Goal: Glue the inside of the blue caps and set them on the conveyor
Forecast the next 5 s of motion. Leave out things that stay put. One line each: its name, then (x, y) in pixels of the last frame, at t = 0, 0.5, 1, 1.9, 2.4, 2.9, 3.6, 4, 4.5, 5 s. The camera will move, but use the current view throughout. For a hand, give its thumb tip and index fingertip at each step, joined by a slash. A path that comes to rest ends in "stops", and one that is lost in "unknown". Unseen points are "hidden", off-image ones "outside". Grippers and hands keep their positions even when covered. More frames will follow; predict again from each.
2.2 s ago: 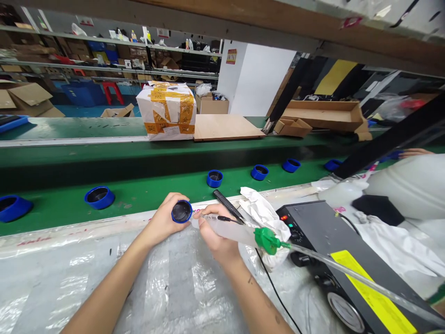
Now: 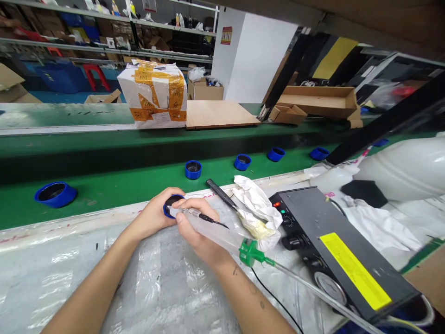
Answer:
clear glue syringe with green adapter: (216, 234) (220, 230) (227, 225) (232, 221) (229, 223) (228, 222) (249, 210) (243, 208) (247, 208) (249, 214)
blue cap with black inside: (174, 207) (174, 207) (175, 207) (174, 207) (174, 208) (173, 209) (131, 181) (130, 176) (106, 186) (106, 186)
blue cap with black inside: (193, 170) (193, 170) (193, 170) (193, 170) (193, 170) (193, 170) (193, 170) (193, 170) (160, 174) (171, 195)
left hand: (183, 214)/(184, 197) (185, 214)/(185, 197) (186, 215)/(185, 196) (185, 215)/(184, 195) (185, 215)/(184, 196) (184, 214)/(184, 197) (145, 183)/(126, 168) (149, 182)/(146, 169) (157, 184)/(161, 181) (175, 204)/(167, 209)
right hand: (179, 215)/(179, 210) (184, 209)/(186, 203) (191, 203)/(193, 199) (196, 201)/(197, 198) (194, 204)/(195, 202) (194, 207)/(194, 206) (213, 190)/(220, 187) (209, 189)/(214, 188) (212, 188)/(217, 187) (209, 193)/(213, 192)

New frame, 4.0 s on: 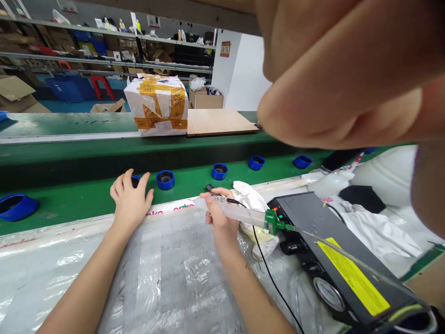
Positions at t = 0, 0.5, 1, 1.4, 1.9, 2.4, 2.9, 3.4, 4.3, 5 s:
clear glue syringe with green adapter: (241, 212) (244, 213) (246, 218) (241, 217) (228, 219) (225, 219) (223, 219) (220, 220) (217, 224) (216, 229)
blue cap with black inside: (134, 182) (113, 191) stops
blue cap with black inside: (165, 179) (162, 180) (172, 199) (173, 203) (173, 206) (172, 208) (171, 208) (171, 208) (171, 210) (171, 214)
left hand: (151, 188)/(148, 175) (159, 189)/(162, 186) (176, 209)/(168, 213) (181, 212)/(178, 189) (182, 216)/(182, 199) (182, 215)/(182, 198) (182, 215)/(181, 198) (180, 215)/(182, 198) (180, 218)/(183, 200) (181, 221)/(186, 203)
right hand: (207, 195)/(212, 193) (210, 193)/(215, 192) (208, 198)/(212, 198) (202, 202)/(206, 200) (196, 205)/(198, 203) (193, 207)/(195, 208) (192, 209)/(192, 211) (189, 211)/(187, 213) (182, 216)/(180, 213) (178, 218)/(180, 212)

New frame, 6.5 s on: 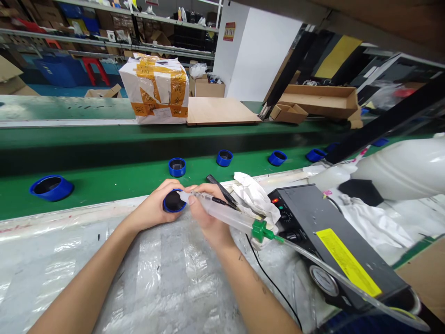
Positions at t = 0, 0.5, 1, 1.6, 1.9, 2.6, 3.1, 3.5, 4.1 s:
clear glue syringe with green adapter: (229, 215) (231, 213) (229, 217) (227, 218) (226, 215) (227, 207) (246, 203) stops
blue cap with black inside: (175, 200) (175, 200) (174, 199) (174, 198) (175, 197) (176, 198) (114, 171) (110, 172) (74, 183)
blue cap with black inside: (177, 167) (177, 167) (177, 167) (177, 167) (177, 167) (177, 167) (177, 167) (177, 167) (167, 194)
left hand: (181, 209)/(186, 192) (181, 209)/(186, 192) (181, 208)/(186, 193) (180, 209)/(186, 194) (180, 209)/(185, 194) (182, 208)/(186, 194) (127, 169)/(109, 157) (135, 177)/(129, 164) (175, 201)/(175, 184)
right hand: (190, 196)/(194, 192) (194, 195)/(197, 192) (194, 197)/(194, 194) (194, 199)/(192, 198) (194, 201)/(192, 201) (194, 199)/(193, 200) (208, 188)/(211, 183) stops

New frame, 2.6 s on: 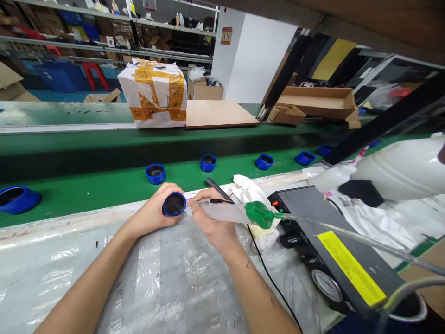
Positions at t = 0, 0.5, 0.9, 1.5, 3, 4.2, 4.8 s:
clear glue syringe with green adapter: (227, 212) (245, 207) (245, 207) (244, 209) (228, 213) (221, 217) (219, 218)
blue cap with black inside: (174, 205) (112, 176) (108, 177) (57, 197) stops
blue cap with black inside: (156, 173) (156, 173) (156, 173) (165, 199) (168, 208) stops
left hand: (181, 212)/(185, 198) (126, 174)/(108, 162) (134, 182)/(127, 168) (174, 205)/(174, 188) (181, 213)/(182, 198) (174, 216)/(182, 199) (175, 216)/(182, 199)
right hand: (193, 203)/(192, 205) (206, 192)/(210, 187) (206, 192)/(209, 188) (204, 194)/(209, 189) (192, 206)/(192, 205) (184, 212)/(184, 212) (180, 211)/(180, 209)

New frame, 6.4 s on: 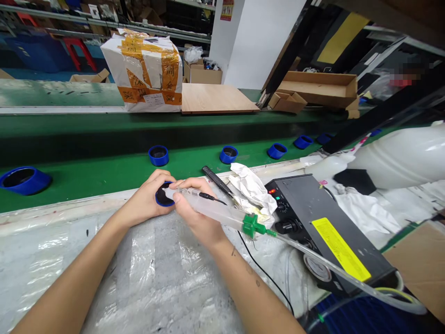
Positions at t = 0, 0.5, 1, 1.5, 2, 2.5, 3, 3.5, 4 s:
clear glue syringe with green adapter: (216, 211) (219, 207) (224, 204) (225, 206) (224, 206) (233, 201) (240, 194) (251, 194) (232, 204)
blue cap with black inside: (165, 194) (168, 194) (167, 194) (164, 194) (157, 193) (146, 182) (80, 164) outside outside
blue cap with black inside: (159, 155) (159, 155) (159, 155) (159, 155) (159, 155) (159, 155) (159, 155) (164, 185) (163, 187)
left hand: (176, 201)/(176, 186) (177, 201)/(177, 185) (175, 201)/(176, 185) (174, 201)/(176, 186) (175, 200)/(177, 186) (170, 199)/(171, 184) (109, 161)/(96, 148) (171, 191)/(166, 172) (178, 199)/(180, 182)
right hand: (175, 194)/(180, 188) (180, 190)/(184, 184) (185, 186)/(188, 182) (187, 186)/(190, 183) (187, 191)/(187, 189) (194, 185)/(196, 181) (203, 176)/(208, 170) (216, 174)/(216, 173) (194, 190)/(194, 187)

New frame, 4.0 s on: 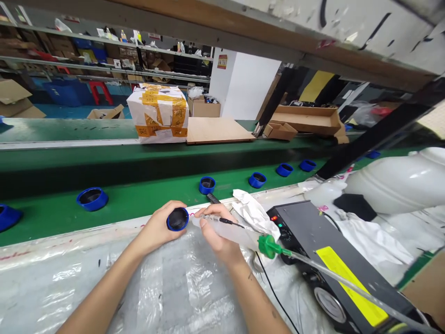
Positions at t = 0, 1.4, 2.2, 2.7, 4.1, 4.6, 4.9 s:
clear glue syringe with green adapter: (237, 234) (232, 240) (228, 242) (225, 241) (223, 240) (225, 239) (227, 238)
right hand: (202, 220)/(202, 216) (198, 227)/(196, 228) (192, 235)/(192, 234) (190, 235)/(189, 232) (186, 228)/(188, 222) (190, 225)/(192, 218) (193, 223)/(195, 217)

